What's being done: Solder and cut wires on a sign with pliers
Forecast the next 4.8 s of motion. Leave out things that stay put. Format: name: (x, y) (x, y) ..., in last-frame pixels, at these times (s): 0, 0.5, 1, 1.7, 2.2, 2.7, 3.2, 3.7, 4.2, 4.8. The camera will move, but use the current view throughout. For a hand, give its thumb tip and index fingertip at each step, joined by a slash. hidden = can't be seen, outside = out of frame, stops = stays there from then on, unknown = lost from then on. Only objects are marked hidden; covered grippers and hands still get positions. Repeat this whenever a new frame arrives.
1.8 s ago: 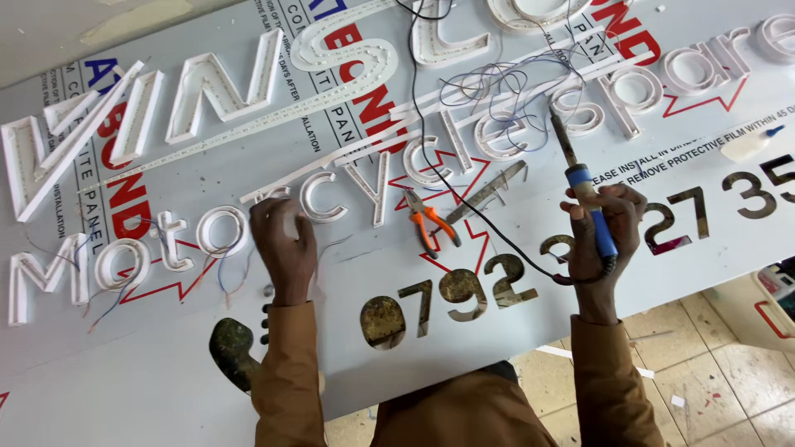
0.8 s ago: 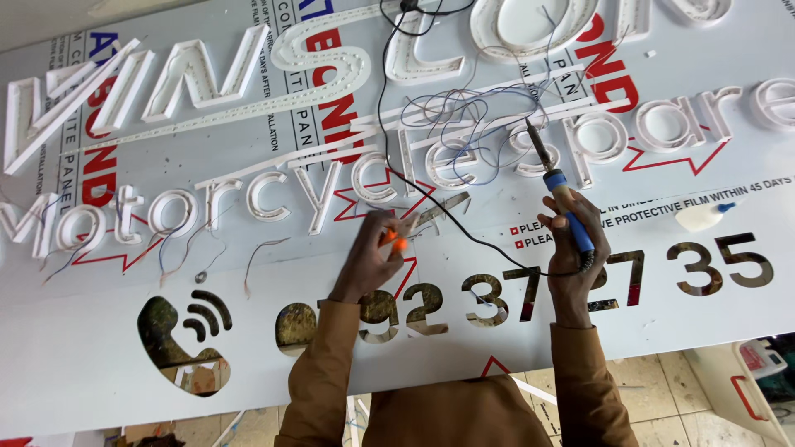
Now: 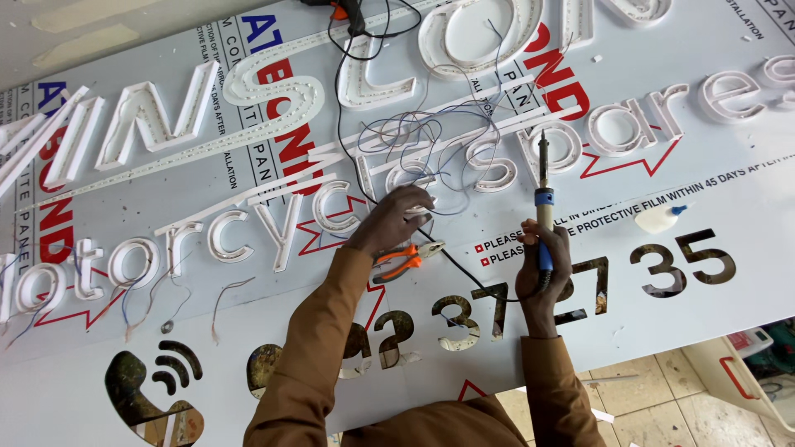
blue-handled soldering iron: (544, 202) (535, 200) (516, 200) (579, 236) (561, 232) (571, 235) stops
thin blue and brown wire strands: hidden (416, 160) (251, 179) (360, 225) (352, 262) (353, 277) (332, 288) (301, 268) (311, 252) (376, 244)
left hand: (423, 216)/(432, 212) (425, 164)/(423, 156) (244, 203)/(241, 194) (354, 225)/(359, 216) (348, 259)/(354, 251) (360, 270)/(371, 260) (309, 275)/(320, 267) (225, 243)/(221, 232) (232, 233)/(239, 223) (368, 231)/(380, 229)
right hand: (529, 232)/(527, 225) (516, 225)/(509, 217) (501, 225)/(491, 216) (542, 268)/(561, 235) (561, 274)/(559, 230) (420, 286)/(425, 256) (376, 297)/(363, 301) (426, 278)/(415, 277) (448, 241)/(443, 233) (402, 253)/(388, 255)

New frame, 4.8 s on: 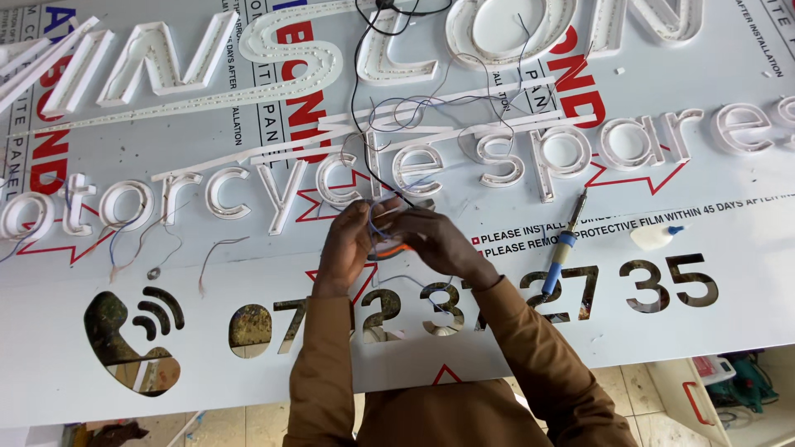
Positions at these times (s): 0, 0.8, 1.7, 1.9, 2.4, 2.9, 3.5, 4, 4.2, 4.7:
thin blue and brown wire strands: (373, 221) (223, 178) (285, 177) (306, 165) (245, 137) (169, 150) (238, 197) (226, 224) (233, 235) (299, 250)
tangle of thin wires: (429, 130) (393, 132) (401, 139) (398, 138) (399, 126) (420, 66) (428, 80) stops
left hand: (367, 206)/(378, 206) (172, 164)/(184, 156) (274, 165)/(280, 166) (301, 157)/(309, 162) (232, 117)/(238, 115) (166, 148)/(170, 150) (223, 196)/(237, 184) (217, 215)/(227, 196) (222, 220)/(246, 218) (297, 248)/(300, 268)
right hand: (397, 234)/(383, 232) (472, 119)/(467, 121) (323, 178)/(323, 181) (327, 178)/(325, 179) (316, 145)/(322, 117) (415, 65)/(430, 46) (293, 159)/(278, 170) (240, 236)/(236, 261) (240, 242)/(238, 257) (301, 252)/(298, 241)

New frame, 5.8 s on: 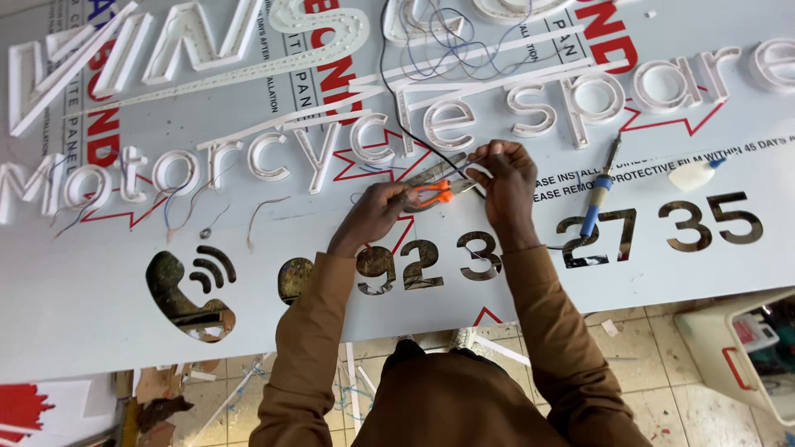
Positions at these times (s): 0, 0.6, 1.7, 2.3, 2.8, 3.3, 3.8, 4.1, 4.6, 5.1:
orange-handled pliers: (437, 191) (437, 191) (437, 191) (437, 191) (435, 196) (431, 201) (438, 198) (405, 212) (366, 211) (342, 213)
thin blue and brown wire strands: (441, 175) (433, 125) (363, 168) (362, 174) (334, 182) (336, 188) (327, 188) (320, 186) (319, 186) (328, 199)
left hand: (414, 188)/(418, 205) (337, 170)/(342, 188) (343, 188)/(352, 187) (336, 194)/(344, 200) (328, 191)/(337, 195) (333, 197)/(342, 201) (326, 195)/(335, 199) (318, 192)/(327, 192) (316, 192)/(328, 193) (326, 200)/(333, 204)
right hand: (495, 145)/(492, 146) (573, 60)/(573, 60) (408, 126)/(407, 128) (413, 152)/(410, 152) (460, 194)/(463, 177) (403, 213)/(429, 200) (416, 223)/(443, 199) (389, 223)/(390, 196) (368, 225)/(365, 181) (343, 213)/(339, 181)

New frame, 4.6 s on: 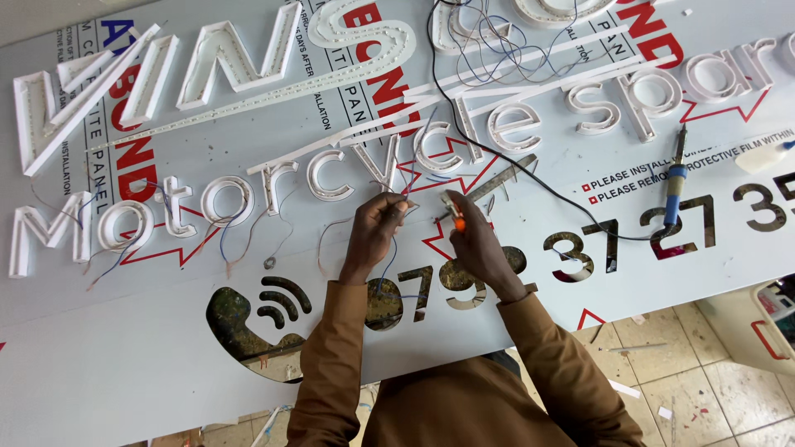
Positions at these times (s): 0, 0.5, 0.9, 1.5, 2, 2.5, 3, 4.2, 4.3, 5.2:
orange-handled pliers: (456, 219) (434, 223) (439, 224) (440, 231) (438, 222) (484, 185) (499, 160) (483, 169) (476, 176) (463, 186)
thin blue and brown wire strands: (405, 197) (418, 210) (422, 212) (428, 215) (427, 210) (449, 183) (446, 181) (424, 176) (417, 178) (393, 168)
left hand: (403, 204)/(413, 203) (417, 211)/(424, 214) (421, 214)/(428, 218) (427, 219)/(432, 230) (430, 218)/(432, 224) (418, 192)/(425, 203) (411, 198)/(412, 213) (385, 185)/(386, 196) (380, 191)/(380, 201) (374, 177)/(384, 186)
right hand: (454, 234)/(449, 189) (427, 224)/(424, 190) (426, 227)/(435, 217) (437, 242)/(430, 200) (430, 225)/(430, 206) (471, 191)/(472, 184) (482, 168)/(483, 163) (468, 187)/(468, 176) (462, 190)/(466, 175) (450, 209)/(447, 198)

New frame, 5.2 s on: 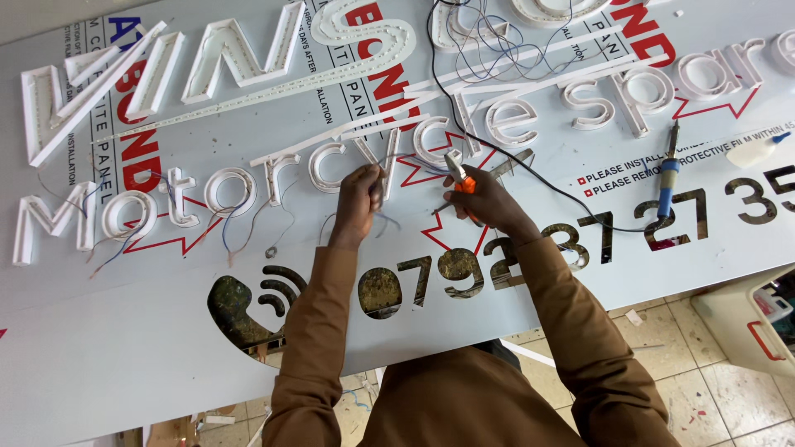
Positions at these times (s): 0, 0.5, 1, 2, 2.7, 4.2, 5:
orange-handled pliers: (462, 181) (452, 185) (448, 185) (449, 208) (459, 197) (440, 190) (494, 195)
thin blue and brown wire strands: (394, 159) (408, 173) (431, 173) (438, 196) (451, 179) (412, 205) (462, 214)
left hand: (376, 168)/(385, 177) (401, 165)/(409, 176) (437, 175)/(435, 165) (440, 209)/(439, 209) (445, 185)/(445, 180) (424, 208)/(422, 183) (450, 217)/(453, 232)
right hand: (449, 199)/(447, 189) (437, 197)/(433, 197) (434, 203)/(429, 195) (450, 198)/(429, 179) (451, 200)/(458, 195) (423, 204)/(421, 192) (480, 223)/(477, 214)

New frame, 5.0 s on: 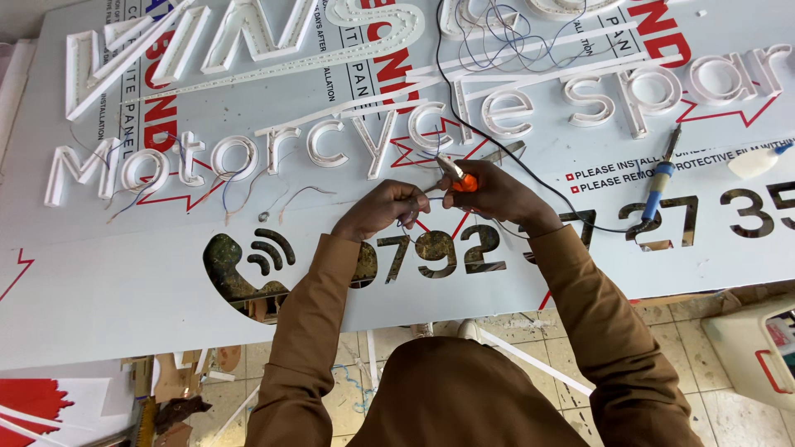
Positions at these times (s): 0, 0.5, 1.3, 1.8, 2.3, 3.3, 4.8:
orange-handled pliers: (462, 180) (523, 186) (508, 142) (459, 150) (457, 151) (453, 166) (434, 163)
thin blue and brown wire strands: (432, 196) (460, 207) (421, 163) (421, 157) (437, 143) (403, 150) (391, 185)
left hand: (423, 199)/(425, 213) (420, 213)/(425, 224) (365, 193)/(372, 198) (411, 167)/(418, 168) (430, 155)/(435, 155) (393, 158)/(400, 164) (381, 179)/(381, 148)
right hand: (447, 206)/(445, 197) (504, 207)/(499, 196) (486, 144)/(485, 138) (441, 144)/(444, 136) (430, 140)/(434, 129) (436, 157)/(426, 137) (409, 184)/(403, 170)

